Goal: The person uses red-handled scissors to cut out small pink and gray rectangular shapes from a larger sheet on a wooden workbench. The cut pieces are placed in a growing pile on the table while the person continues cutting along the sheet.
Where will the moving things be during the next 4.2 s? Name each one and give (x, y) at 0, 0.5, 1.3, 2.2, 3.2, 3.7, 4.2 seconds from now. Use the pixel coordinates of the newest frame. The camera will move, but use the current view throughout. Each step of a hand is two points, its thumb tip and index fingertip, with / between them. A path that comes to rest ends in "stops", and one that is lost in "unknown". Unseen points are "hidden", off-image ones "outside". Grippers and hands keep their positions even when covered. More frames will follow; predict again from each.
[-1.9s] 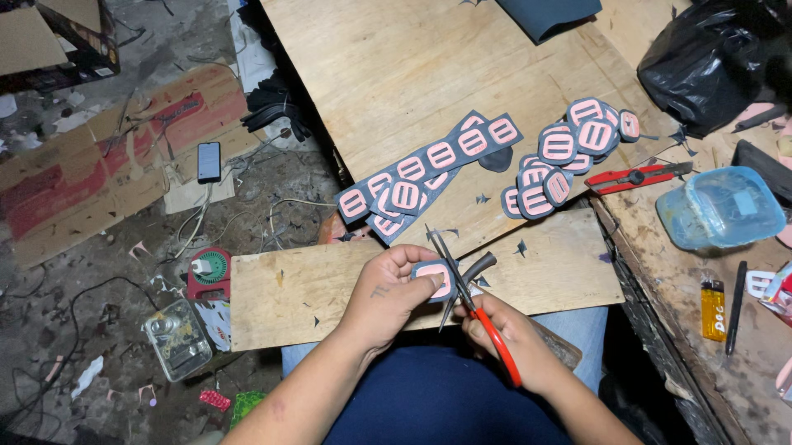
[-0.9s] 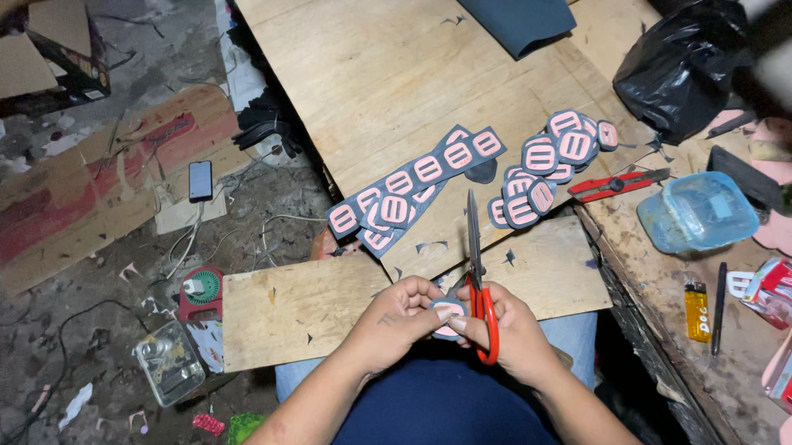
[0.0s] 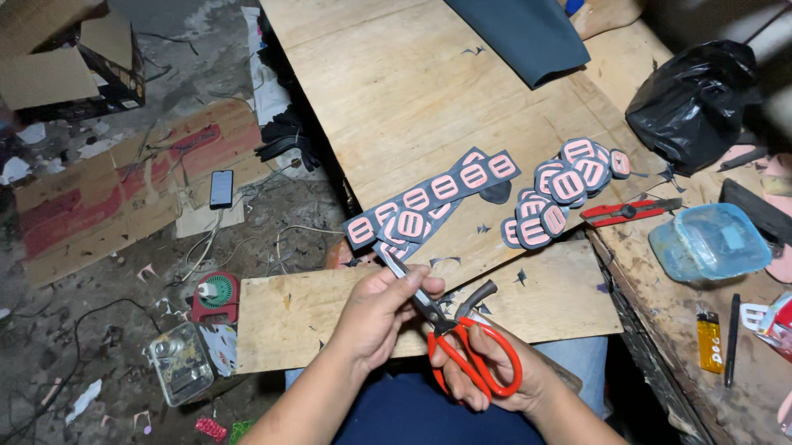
red-handled scissors: (445, 326) (451, 330) (472, 313) (470, 321) (470, 323) stops
pink and gray cut piece: (410, 225) (410, 225) (427, 266) (423, 285) (431, 293) (423, 290) (415, 285)
left hand: (416, 276)/(428, 275) (372, 243)/(367, 232) (431, 270)/(430, 254) (424, 290)/(438, 285) (434, 294)/(443, 283) (423, 291)/(434, 287) (416, 288)/(422, 280)
right hand: (482, 328)/(440, 360) (486, 338)/(445, 364) (472, 328)/(452, 315) (473, 340)/(457, 335) (468, 343)/(453, 330) (471, 344)/(457, 340) (472, 348)/(467, 347)

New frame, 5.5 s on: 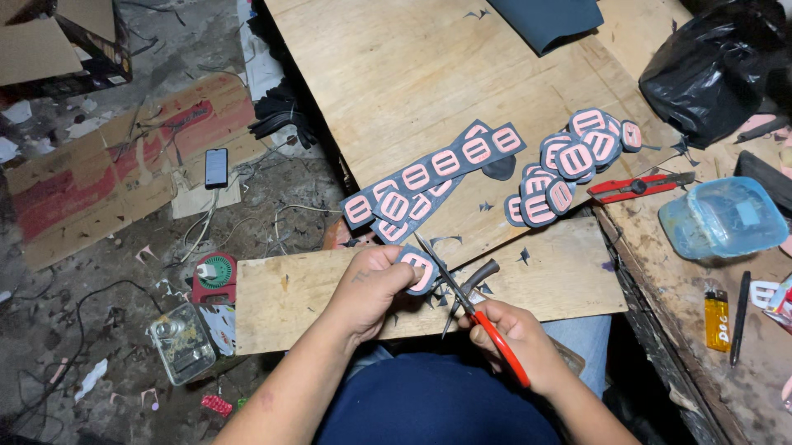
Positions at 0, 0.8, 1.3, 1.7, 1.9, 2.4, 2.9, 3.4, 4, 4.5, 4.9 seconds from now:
red-handled scissors: (471, 310) (470, 307) (472, 312) (478, 308) (491, 276) (583, 207) (450, 310) (458, 300) (465, 296) stops
pink and gray cut piece: (416, 269) (429, 275) (422, 276) (422, 281) (460, 313) (512, 247) (562, 184) stops
pink and gray cut piece: (392, 205) (392, 205) (392, 205) (392, 205) (392, 205) (392, 205) (392, 205) (395, 208) (430, 255) (427, 257) (414, 250)
left hand: (418, 272)/(430, 271) (433, 277)/(443, 267) (423, 278)/(436, 272) (427, 285)/(433, 275) (458, 318)/(460, 295) (439, 282)/(443, 272) (343, 216)/(358, 211) (405, 222)/(384, 194) (432, 256)/(430, 241) (429, 256)/(428, 238) (417, 250)/(412, 233)
right hand: (471, 331)/(464, 328) (466, 324)/(452, 315) (474, 328)/(462, 329) (471, 326)/(465, 321) (472, 313)/(469, 291) (563, 213)/(549, 221) (480, 305)/(447, 342) (474, 310)/(449, 326) (462, 310)/(446, 302) (470, 308)/(451, 309) (465, 313)/(455, 317)

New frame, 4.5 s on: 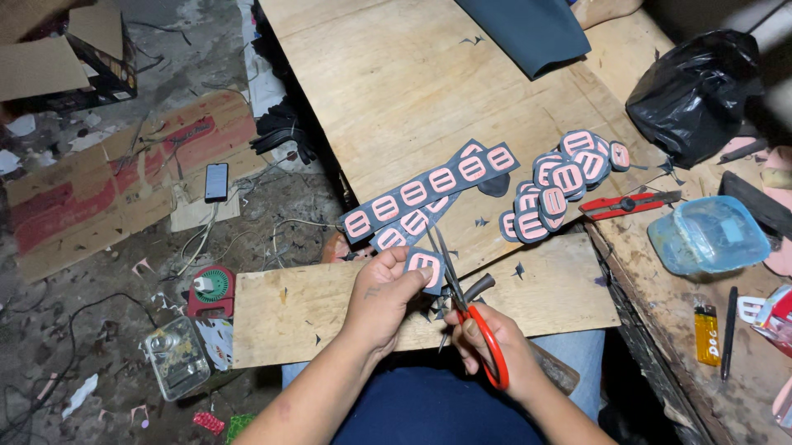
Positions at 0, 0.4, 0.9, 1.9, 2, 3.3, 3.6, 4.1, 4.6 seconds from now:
red-handled scissors: (465, 311) (463, 311) (461, 313) (462, 313) (460, 316) (461, 315) (458, 317) (462, 320) (479, 293)
pink and gray cut piece: (424, 269) (412, 263) (422, 276) (407, 269) (416, 274) (410, 269) (418, 279) (413, 279) (439, 307)
left hand: (427, 269)/(425, 252) (415, 263)/(410, 247) (426, 272)/(430, 264) (417, 271)/(417, 261) (424, 278)/(433, 269) (415, 274)/(415, 259) (422, 282)/(429, 268) (415, 284)/(427, 279) (440, 314)/(447, 291)
right hand: (466, 321)/(448, 322) (461, 326)/(452, 330) (459, 326)/(443, 320) (458, 331)/(447, 326) (457, 331)/(443, 323) (458, 332)/(449, 331) (457, 333)/(444, 325) (464, 333)/(450, 336) (459, 327)/(459, 305)

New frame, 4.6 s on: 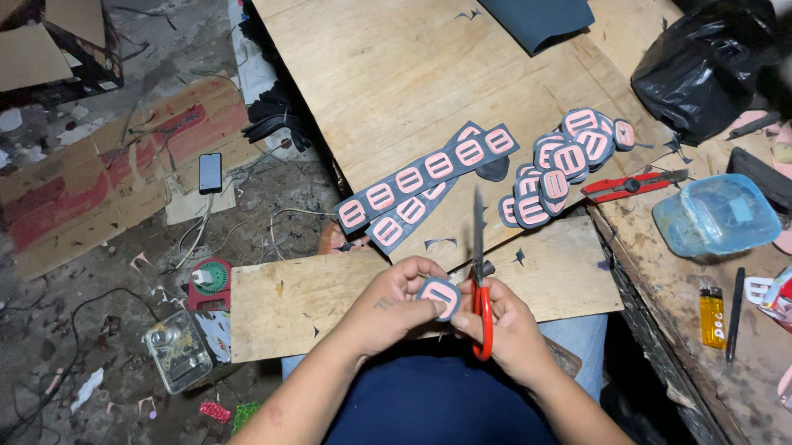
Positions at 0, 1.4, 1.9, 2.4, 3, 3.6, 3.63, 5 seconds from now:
red-handled scissors: (479, 282) (495, 256) (439, 311) (432, 302) (416, 294) (418, 305) (416, 309) (438, 315)
pink and gray cut piece: (438, 298) (567, 164) stops
gray strip with pink shapes: (424, 173) (424, 173) (424, 173) (421, 174) (424, 209) (438, 203) (438, 203) (417, 218)
pink and gray square piece: hidden hidden hidden hidden hidden (334, 228) (343, 217) (368, 188)
left hand: (439, 305)/(446, 281) (410, 259)/(415, 248) (297, 226)/(276, 208) (352, 208)/(353, 205) (371, 258)/(365, 251) (343, 225)/(349, 214) (346, 218)/(348, 204) (362, 248)/(354, 233)
right hand: (459, 318)/(459, 295) (527, 267)/(477, 277) (475, 311)/(429, 343) (442, 304)/(423, 323) (417, 308)/(419, 321) (419, 321)/(425, 335) (417, 323)/(425, 337) (444, 324)/(444, 348)

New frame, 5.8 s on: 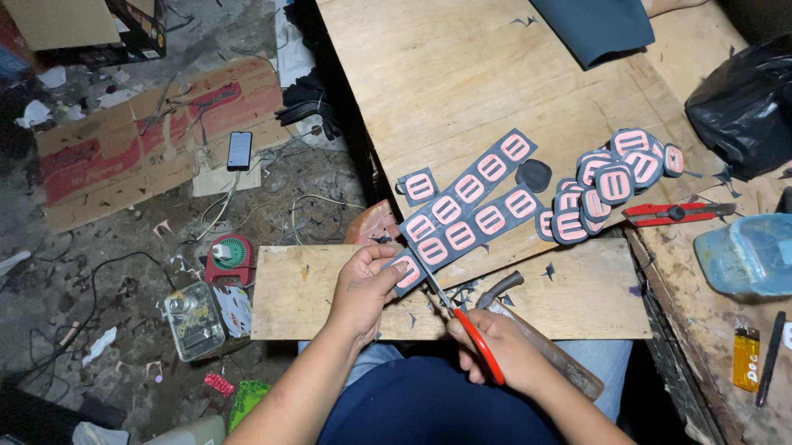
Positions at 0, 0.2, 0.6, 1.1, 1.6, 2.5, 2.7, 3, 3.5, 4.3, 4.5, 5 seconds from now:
red-handled scissors: (450, 308) (452, 311) (447, 319) (459, 337) (471, 318) (473, 316) (471, 318) (471, 333) (490, 342) (503, 335) stops
gray strip with pink shapes: (460, 237) (470, 229) (470, 229) (449, 232) (459, 242) (479, 240) (479, 240) (457, 251) (434, 233) (455, 259) stops
pink and gray square piece: hidden (402, 271) (443, 206) stops
pink and gray square piece: hidden hidden hidden hidden hidden (419, 275) (428, 227) (437, 216) stops
left hand: (403, 264)/(395, 252) (400, 264)/(393, 252) (407, 217)/(391, 201) (408, 257)/(408, 247) (418, 274)/(426, 258) (414, 276)/(416, 261) (418, 237)/(417, 217) (431, 263)/(415, 262) (429, 246)/(433, 206) (429, 300)/(450, 252) (431, 304)/(452, 256) (428, 307)/(451, 258)
right hand: (453, 324)/(452, 339) (450, 326)/(454, 341) (443, 332)/(453, 349) (463, 364)/(493, 368) (472, 329)/(473, 350) (473, 329)/(478, 348) (470, 330)/(477, 351) (471, 350)/(486, 367) (498, 377)/(500, 361) (510, 361)/(498, 354) (508, 357)/(499, 352) (508, 362)/(502, 358)

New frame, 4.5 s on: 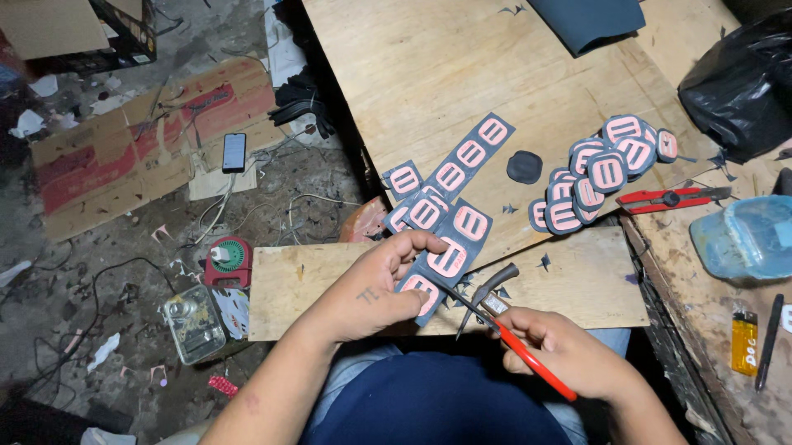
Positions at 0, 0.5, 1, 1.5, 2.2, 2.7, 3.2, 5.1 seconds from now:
red-handled scissors: (497, 326) (496, 329) (511, 317) (511, 312) (497, 328) (495, 327) (505, 324) hidden
gray strip with pink shapes: (445, 258) (446, 260) (433, 192) (390, 178) (441, 276) (442, 277) (438, 252) (428, 242)
pink and gray square piece: hidden hidden (425, 244) (435, 220) (435, 220) (435, 220) (435, 220) hidden
left hand: (423, 300)/(443, 251) (420, 303)/(442, 253) (429, 250)/(432, 198) (386, 196)/(376, 179) (425, 302)/(450, 257) (430, 303)/(453, 255) (433, 275)/(451, 230) (423, 257)/(426, 249)
right hand: (504, 350)/(495, 345) (504, 355)/(499, 351) (516, 347)/(498, 333) (520, 336)/(496, 329) (503, 360)/(494, 347) (503, 355)/(494, 344) (507, 353)/(497, 341) unknown

